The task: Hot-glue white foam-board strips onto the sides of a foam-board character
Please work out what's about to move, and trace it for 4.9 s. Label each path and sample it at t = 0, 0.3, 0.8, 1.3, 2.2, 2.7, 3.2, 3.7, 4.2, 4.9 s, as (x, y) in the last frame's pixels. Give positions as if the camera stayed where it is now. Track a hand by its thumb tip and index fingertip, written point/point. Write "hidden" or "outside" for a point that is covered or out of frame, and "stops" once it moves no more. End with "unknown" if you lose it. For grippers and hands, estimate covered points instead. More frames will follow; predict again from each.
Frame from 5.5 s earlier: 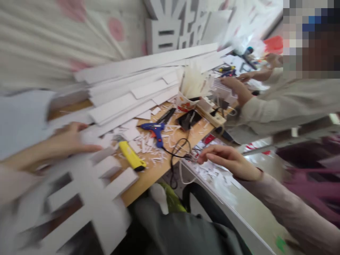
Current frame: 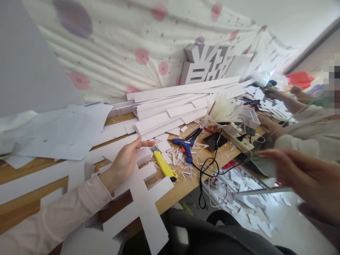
blue hot glue gun: (185, 145) (185, 145) (185, 145) (185, 145) (188, 140) (184, 141) (185, 146) (183, 152) (190, 153) (190, 154)
left hand: (144, 135)/(153, 143) (147, 136)/(155, 146) (143, 137)/(154, 145) (143, 140)/(150, 146) (151, 182)/(147, 148) (147, 175)/(144, 146) (144, 175)/(144, 152) (142, 179)/(147, 159) (142, 178)/(147, 159) (141, 175)/(148, 157)
right hand: (269, 154)/(257, 150) (153, 151)/(155, 144) (240, 142)/(241, 159) (273, 161)/(265, 155) (192, 150)/(193, 148) (190, 154)/(188, 151) (196, 160)/(189, 157) (199, 166)/(190, 163) (197, 157)/(189, 168) (198, 156)/(190, 168)

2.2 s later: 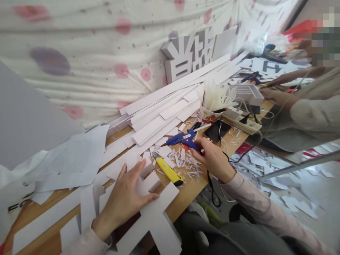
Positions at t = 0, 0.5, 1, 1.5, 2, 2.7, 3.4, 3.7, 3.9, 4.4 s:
blue hot glue gun: (184, 140) (177, 145) (174, 152) (172, 160) (181, 157) (181, 158) (178, 161) (169, 169) (162, 170) (160, 168)
white foam-board character: (142, 195) (142, 195) (142, 195) (142, 195) (142, 195) (142, 195) (142, 195) (142, 195) (142, 195) (133, 200)
left hand: (156, 192)/(146, 159) (151, 186)/(141, 158) (149, 186)/(144, 163) (147, 190)/(148, 170) (147, 190)/(147, 170) (145, 187)/(148, 168) (146, 195)/(145, 164) (144, 195)/(138, 156) (149, 195)/(135, 155) (132, 244)/(146, 225)
right hand: (191, 150)/(192, 147) (185, 156)/(184, 154) (185, 165)/(181, 162) (186, 173)/(181, 169) (185, 162)/(183, 174) (187, 160)/(184, 174) (175, 181)/(175, 173) (163, 179)/(164, 179) (158, 180)/(164, 179) (155, 175)/(167, 178)

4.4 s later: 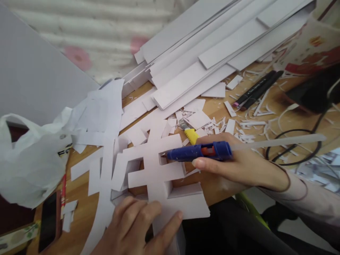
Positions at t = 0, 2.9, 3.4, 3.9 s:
blue hot glue gun: (198, 152) (196, 160) (191, 166) (199, 164)
white foam-board character: (154, 176) hidden hidden (139, 190)
right hand: (188, 162)/(206, 166) (183, 170)/(194, 171) (179, 177)/(188, 177) (180, 178)/(189, 179)

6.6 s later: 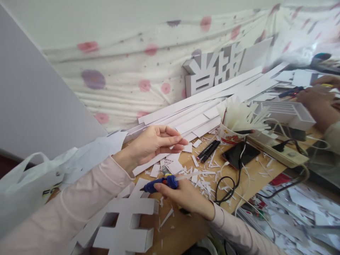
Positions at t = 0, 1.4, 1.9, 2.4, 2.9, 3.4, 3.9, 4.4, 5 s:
blue hot glue gun: (162, 184) (172, 182) (165, 182) (161, 217) (157, 225) (158, 235) (159, 244) (161, 246) (166, 239)
white foam-board character: (127, 212) (127, 212) (118, 236) (116, 232) (115, 236) (113, 243) (115, 246) (115, 248) (120, 241)
left hand: (183, 139)/(177, 138) (253, 145)/(242, 142) outside/(128, 231) outside outside outside outside outside outside/(142, 254)
right hand: (155, 185)/(163, 195) (155, 187)/(155, 186) (156, 191)/(156, 194) (150, 233)/(152, 224) (144, 242)/(155, 227) (146, 245)/(156, 231) (146, 254)/(160, 234) (146, 254)/(161, 232) (152, 254)/(163, 230)

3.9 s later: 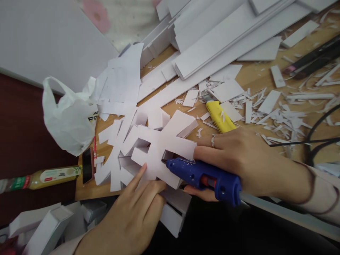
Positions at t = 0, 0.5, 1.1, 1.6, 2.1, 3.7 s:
blue hot glue gun: (205, 176) (208, 179) (213, 173) (242, 141) (242, 120) (244, 105)
left hand: (150, 202)/(163, 205) (157, 204)/(167, 200) (168, 197)/(182, 179) (185, 191)/(186, 173) (208, 156)/(221, 149) unknown
right hand: (187, 181)/(204, 166) (187, 182)/(206, 165) (195, 185)/(207, 162) (236, 132)/(219, 154) (262, 80)/(235, 145) (263, 71)/(231, 127)

